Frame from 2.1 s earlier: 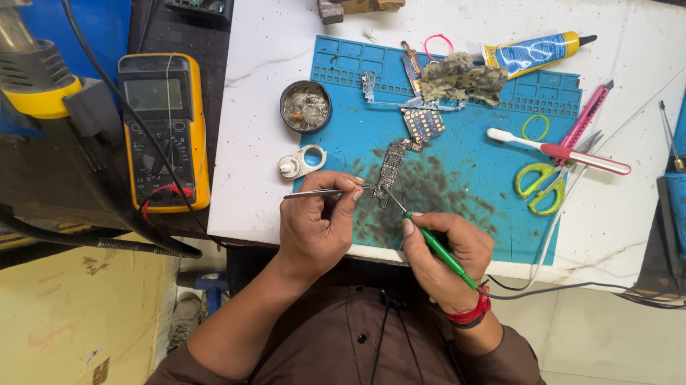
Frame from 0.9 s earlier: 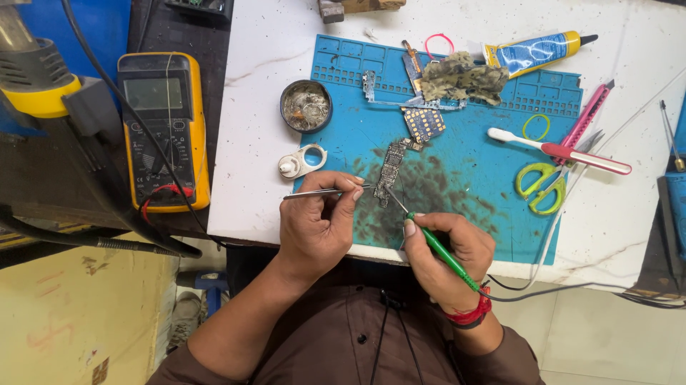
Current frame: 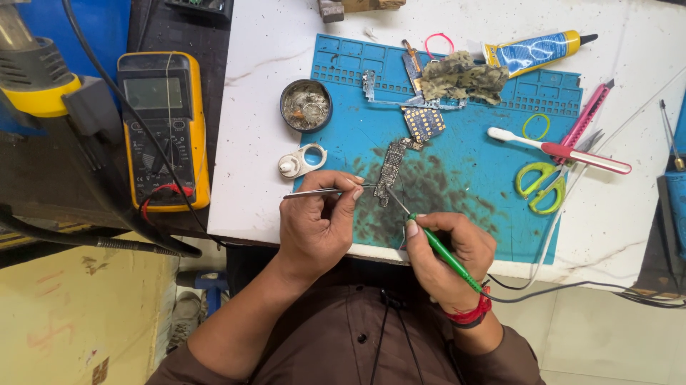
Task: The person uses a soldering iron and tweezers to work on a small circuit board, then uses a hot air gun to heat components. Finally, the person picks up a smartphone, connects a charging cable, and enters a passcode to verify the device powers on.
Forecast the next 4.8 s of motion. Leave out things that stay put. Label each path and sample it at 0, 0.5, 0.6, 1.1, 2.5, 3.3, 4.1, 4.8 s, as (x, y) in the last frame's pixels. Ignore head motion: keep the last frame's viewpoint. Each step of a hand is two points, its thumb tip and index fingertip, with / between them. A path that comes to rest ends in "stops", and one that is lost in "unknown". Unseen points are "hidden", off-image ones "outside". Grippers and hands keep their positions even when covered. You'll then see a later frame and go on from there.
green soldering iron: (441, 249) (436, 248) (437, 247) (435, 247) (435, 209) (446, 243) stops
small dark circuit board: (390, 168) (390, 168) (390, 168) (390, 168) (371, 178) stops
right hand: (414, 223)/(422, 219) (411, 223)/(419, 218) (411, 222)/(419, 217) (411, 224)/(417, 218) (417, 206)/(440, 176) (418, 219)/(428, 216) stops

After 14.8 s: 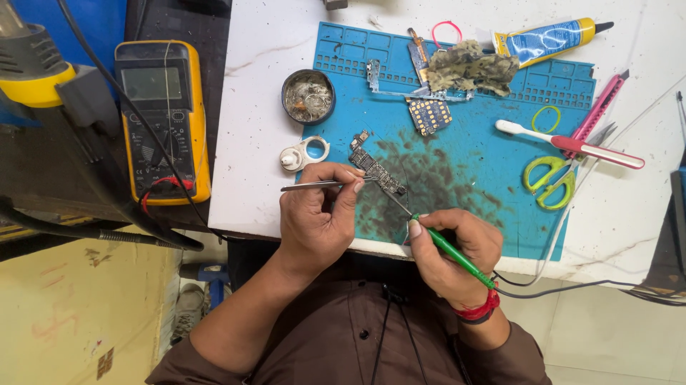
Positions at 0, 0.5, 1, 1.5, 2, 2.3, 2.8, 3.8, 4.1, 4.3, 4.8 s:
green soldering iron: (446, 245) (445, 244) (444, 243) (444, 243) (462, 241) (480, 248) (447, 251) stops
right hand: (417, 220)/(424, 219) (416, 219)/(425, 218) (416, 218)/(424, 217) (417, 221)/(423, 218) (442, 220)/(448, 215) (452, 220)/(460, 214) (420, 225)/(432, 222) stops

